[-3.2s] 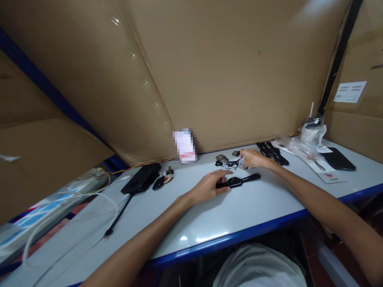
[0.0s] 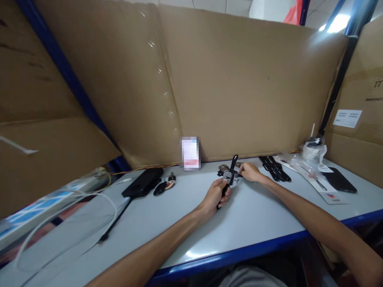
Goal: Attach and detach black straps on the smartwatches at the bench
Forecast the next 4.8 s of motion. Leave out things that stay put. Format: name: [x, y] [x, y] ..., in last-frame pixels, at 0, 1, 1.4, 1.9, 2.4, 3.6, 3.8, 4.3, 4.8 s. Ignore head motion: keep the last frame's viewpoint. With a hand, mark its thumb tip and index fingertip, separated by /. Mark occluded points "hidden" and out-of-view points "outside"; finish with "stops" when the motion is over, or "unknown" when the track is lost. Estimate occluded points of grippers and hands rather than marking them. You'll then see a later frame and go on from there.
black smartwatch with strap: [230, 179] [230, 180] [231, 177] [230, 172] [229, 173] [233, 177] [234, 179] [234, 184] [232, 190]
left hand: [232, 178]/[227, 185] [231, 175]/[232, 184] [233, 177]/[229, 184] [232, 174]/[228, 183] [232, 174]/[228, 184] [235, 179]/[228, 187] [235, 180]/[230, 187] [237, 182]/[233, 187] [238, 187]/[233, 189]
right hand: [241, 172]/[239, 173] [232, 176]/[234, 170] [230, 171]/[236, 170] [230, 175]/[235, 178] [231, 175]/[233, 178] [258, 182]/[258, 182] [252, 174]/[253, 174] [231, 176]/[232, 179] [233, 180]/[231, 184]

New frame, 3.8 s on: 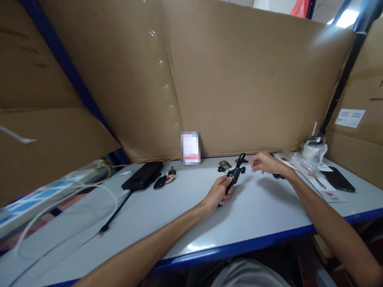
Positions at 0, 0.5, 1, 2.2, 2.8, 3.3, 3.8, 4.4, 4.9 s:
black smartwatch with strap: [234, 175] [234, 180] [232, 186] [234, 185] stops
left hand: [235, 177]/[230, 183] [237, 178]/[233, 183] [238, 184]/[233, 185] [237, 185]/[234, 185] [239, 182]/[235, 186] [235, 181]/[234, 185] [237, 186]/[235, 185] stops
right hand: [252, 171]/[253, 171] [231, 172]/[232, 175] [233, 176]/[231, 180] [232, 177]/[232, 181] [235, 176]/[237, 181] [232, 173]/[232, 175] [240, 176]/[232, 175] [235, 176]/[233, 178] [240, 176]/[232, 175]

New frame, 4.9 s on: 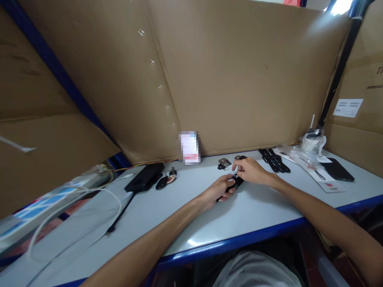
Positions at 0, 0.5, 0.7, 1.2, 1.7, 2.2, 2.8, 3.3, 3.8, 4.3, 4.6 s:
right hand: [240, 172]/[232, 172] [236, 171]/[228, 173] [239, 169]/[232, 171] [238, 169]/[230, 171] [235, 172]/[228, 174] [236, 173]/[228, 175] [237, 171]/[229, 173] [237, 170]/[229, 172] [235, 177]/[237, 175] [233, 174]/[234, 172] [238, 159]/[240, 164]

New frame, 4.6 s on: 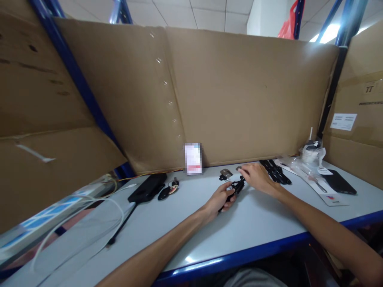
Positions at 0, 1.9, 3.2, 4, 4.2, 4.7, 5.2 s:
black smartwatch with strap: [237, 187] [236, 181] [258, 172] stops
black smartwatch with strap: hidden hidden [272, 172] [255, 163] [237, 176] [219, 175] [225, 177]
right hand: [240, 170]/[241, 175] [235, 172]/[235, 180] [265, 170]/[269, 167] [252, 160]/[252, 164] [235, 171]/[237, 176] [248, 170]/[246, 172] [237, 180]/[239, 177]

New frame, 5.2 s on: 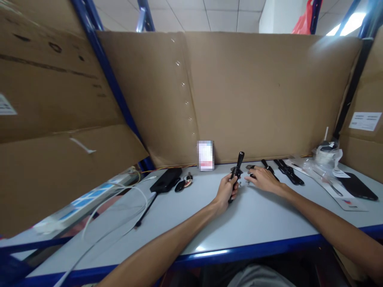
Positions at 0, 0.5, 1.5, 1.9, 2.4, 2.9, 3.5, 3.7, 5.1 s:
black smartwatch with strap: [236, 174] [237, 175] [231, 170] [226, 169] [230, 168] [231, 170] [232, 169] [232, 169] [236, 172]
small metal plate: [238, 170] [238, 170] [238, 170] [234, 172] [242, 175] [243, 178] [243, 178] [243, 168] [241, 174]
left hand: [242, 175]/[240, 178] [240, 174]/[239, 180] [231, 169]/[232, 175] [226, 167]/[227, 174] [230, 168]/[231, 175] [232, 169]/[233, 175] [231, 168]/[233, 177] [232, 169]/[232, 177] [242, 175]/[237, 181]
right hand: [247, 178]/[249, 175] [253, 180]/[252, 182] [249, 179]/[248, 181] [232, 174]/[238, 171] [244, 177]/[250, 174] [251, 174]/[250, 172] [241, 182]/[245, 175] [243, 171]/[247, 169] [241, 176]/[245, 179]

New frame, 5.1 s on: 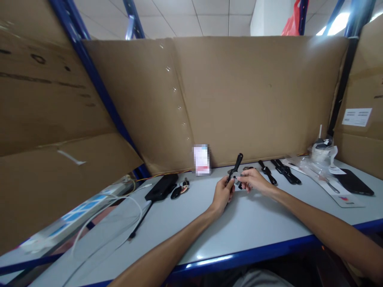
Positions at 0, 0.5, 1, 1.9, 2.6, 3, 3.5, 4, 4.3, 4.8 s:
small metal plate: [237, 177] [238, 177] [243, 174] [242, 177] [241, 169] [237, 176] stops
right hand: [237, 178]/[241, 182] [237, 180]/[243, 180] [241, 170]/[244, 175] [239, 181]/[245, 180] [242, 170]/[243, 174] [243, 181]/[237, 181] [240, 174]/[243, 179] [239, 179]/[245, 182] [238, 178]/[244, 182] [237, 176]/[242, 182]

